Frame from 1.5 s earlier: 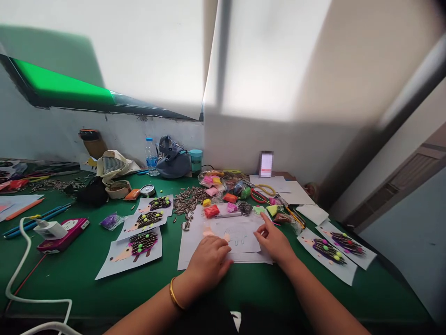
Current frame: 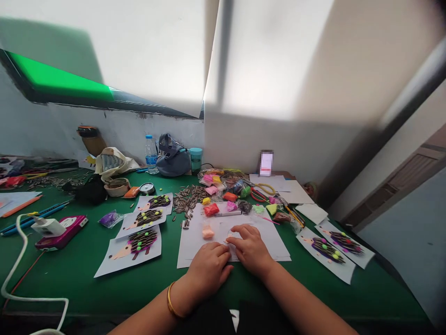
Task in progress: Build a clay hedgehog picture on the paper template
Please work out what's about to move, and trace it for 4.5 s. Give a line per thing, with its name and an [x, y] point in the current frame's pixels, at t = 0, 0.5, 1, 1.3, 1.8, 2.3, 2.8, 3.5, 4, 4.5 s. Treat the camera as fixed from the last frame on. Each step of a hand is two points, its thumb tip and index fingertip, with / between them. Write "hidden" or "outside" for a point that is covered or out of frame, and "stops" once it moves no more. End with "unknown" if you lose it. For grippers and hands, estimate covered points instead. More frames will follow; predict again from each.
left hand: [229, 268]/[232, 261] [228, 267]/[232, 261] [228, 265]/[232, 260] [229, 263]/[232, 261] [225, 244]/[226, 242] [226, 240]/[226, 240] [222, 243]/[228, 245] [224, 241]/[231, 240] stops
right hand: [236, 245]/[226, 242] [233, 245]/[224, 242] [237, 247]/[226, 246] [240, 241]/[228, 233] [249, 235]/[241, 225] stops

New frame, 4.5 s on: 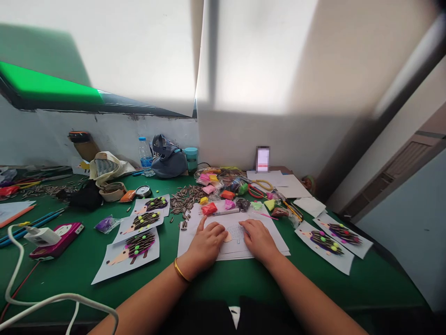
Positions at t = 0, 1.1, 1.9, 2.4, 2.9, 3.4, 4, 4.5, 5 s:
hedgehog paper template: [236, 234] [236, 234] [236, 234] [236, 234] [236, 234] [236, 233] [241, 230] [239, 225] [239, 226]
left hand: [221, 238]/[230, 235] [215, 240]/[225, 240] [218, 243]/[227, 244] [217, 242]/[226, 242] [219, 243]/[227, 241] [216, 243]/[228, 235] [223, 224]/[217, 209] [227, 224]/[227, 226] [229, 228]/[227, 233]
right hand: [247, 232]/[239, 223] [247, 232]/[239, 223] [247, 232]/[239, 223] [247, 232]/[239, 223] [247, 232]/[239, 223] [253, 227]/[249, 215] [261, 216]/[257, 214] [252, 220]/[245, 217] [249, 223]/[245, 221]

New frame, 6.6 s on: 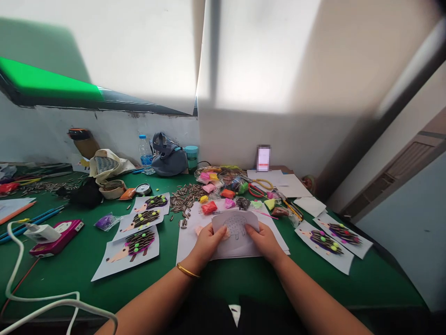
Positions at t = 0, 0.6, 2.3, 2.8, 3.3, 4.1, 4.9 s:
left hand: [229, 227]/[229, 225] [233, 231]/[231, 228] [232, 229]/[230, 226] [229, 229]/[227, 232] [228, 228]/[229, 230] [225, 225]/[223, 236] [233, 232]/[232, 229]

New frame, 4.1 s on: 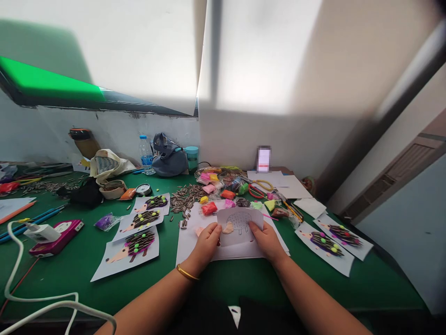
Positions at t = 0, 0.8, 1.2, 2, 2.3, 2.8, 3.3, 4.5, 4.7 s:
left hand: [225, 226]/[223, 236] [233, 233]/[232, 230] [233, 231]/[233, 228] [231, 231]/[230, 227] [230, 230]/[229, 226] [227, 228]/[227, 224] [227, 227]/[227, 225] [229, 231]/[227, 228] [231, 232]/[229, 226]

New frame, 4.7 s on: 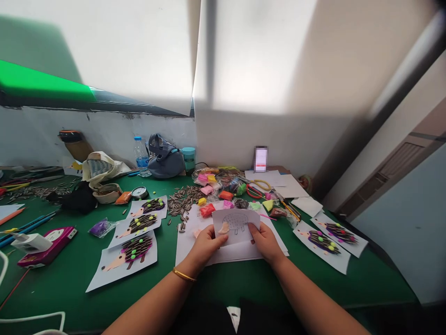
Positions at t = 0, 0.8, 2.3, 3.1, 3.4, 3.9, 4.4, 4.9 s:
lump of peach clay: [197, 234] [197, 234] [231, 235] [234, 237] [234, 241] [243, 232] [265, 221] [260, 223]
left hand: [230, 235]/[228, 229] [196, 211]/[198, 213] [222, 229]/[221, 235] [219, 225]/[219, 236] [225, 232]/[224, 236] [219, 226]/[220, 225] [226, 249]/[231, 240] [227, 253]/[230, 238]
right hand: [249, 224]/[245, 229] [251, 222]/[248, 225] [231, 242]/[230, 226] [233, 238]/[231, 231] [231, 240]/[230, 238] [243, 231]/[242, 228] [267, 219]/[266, 210] [242, 237]/[233, 234]

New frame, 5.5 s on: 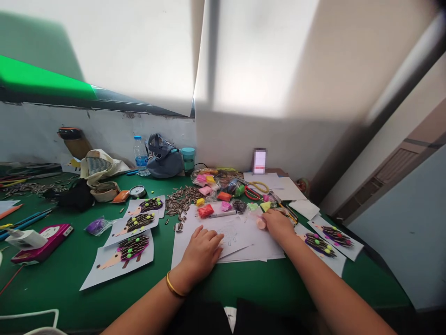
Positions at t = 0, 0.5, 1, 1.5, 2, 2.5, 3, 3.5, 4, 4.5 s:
pink sculpting tool: hidden [269, 199] [232, 230] [233, 237] [231, 239] [230, 242] [229, 240] [229, 240] [230, 242] [230, 245]
left hand: [219, 248]/[226, 239] [215, 252]/[217, 235] [217, 251]/[218, 237] stops
right hand: [269, 221]/[266, 221] [270, 208]/[268, 206] [230, 231]/[230, 230] [232, 238]/[226, 237] [232, 240]/[231, 242] [231, 243]/[232, 248] [232, 241]/[231, 246] [232, 241]/[231, 245] [234, 244]/[233, 247] [234, 247]/[233, 249]

